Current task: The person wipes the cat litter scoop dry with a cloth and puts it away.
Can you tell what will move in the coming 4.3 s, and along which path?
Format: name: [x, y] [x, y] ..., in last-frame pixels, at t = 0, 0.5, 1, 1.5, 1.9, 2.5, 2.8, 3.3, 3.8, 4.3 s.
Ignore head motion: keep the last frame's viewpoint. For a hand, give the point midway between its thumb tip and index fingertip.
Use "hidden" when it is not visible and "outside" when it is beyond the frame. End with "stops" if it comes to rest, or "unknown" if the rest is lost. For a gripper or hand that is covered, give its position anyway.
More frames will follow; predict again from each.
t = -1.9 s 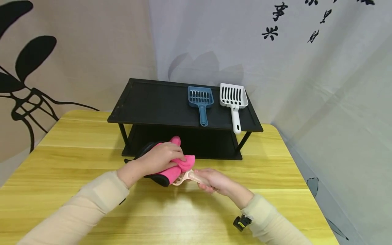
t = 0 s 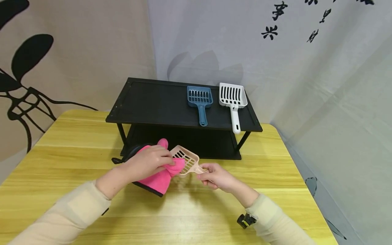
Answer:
pink cloth with black trim: [154, 169] [143, 160] [156, 171] [146, 166] [140, 158] [153, 165] [149, 165] [139, 158] [159, 167] [150, 166]
peach cat litter scoop: [190, 165] [193, 166] [188, 171] [190, 170] [191, 168] [185, 168] [186, 168] [189, 171] [183, 174] [184, 173]
left hand: [168, 168] [156, 158] [169, 167] [159, 162] [153, 153] [169, 161] [163, 161] [153, 153] [174, 162] [164, 161]

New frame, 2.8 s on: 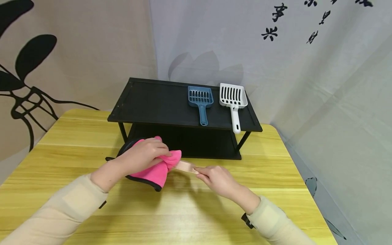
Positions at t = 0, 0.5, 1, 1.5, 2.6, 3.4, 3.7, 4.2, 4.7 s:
pink cloth with black trim: [150, 164] [140, 157] [160, 166] [151, 164] [118, 160] [112, 161] [110, 161] stops
peach cat litter scoop: [186, 167] [189, 171] [183, 173] [184, 172] [170, 127] [162, 111] [161, 111] [167, 114] [167, 111]
left hand: [164, 160] [154, 152] [174, 161] [165, 160] [131, 152] [125, 151] [123, 150] [121, 151] [120, 149]
right hand: [191, 172] [197, 174] [186, 174] [191, 174] [179, 140] [164, 122] [162, 121] [169, 127] [171, 132]

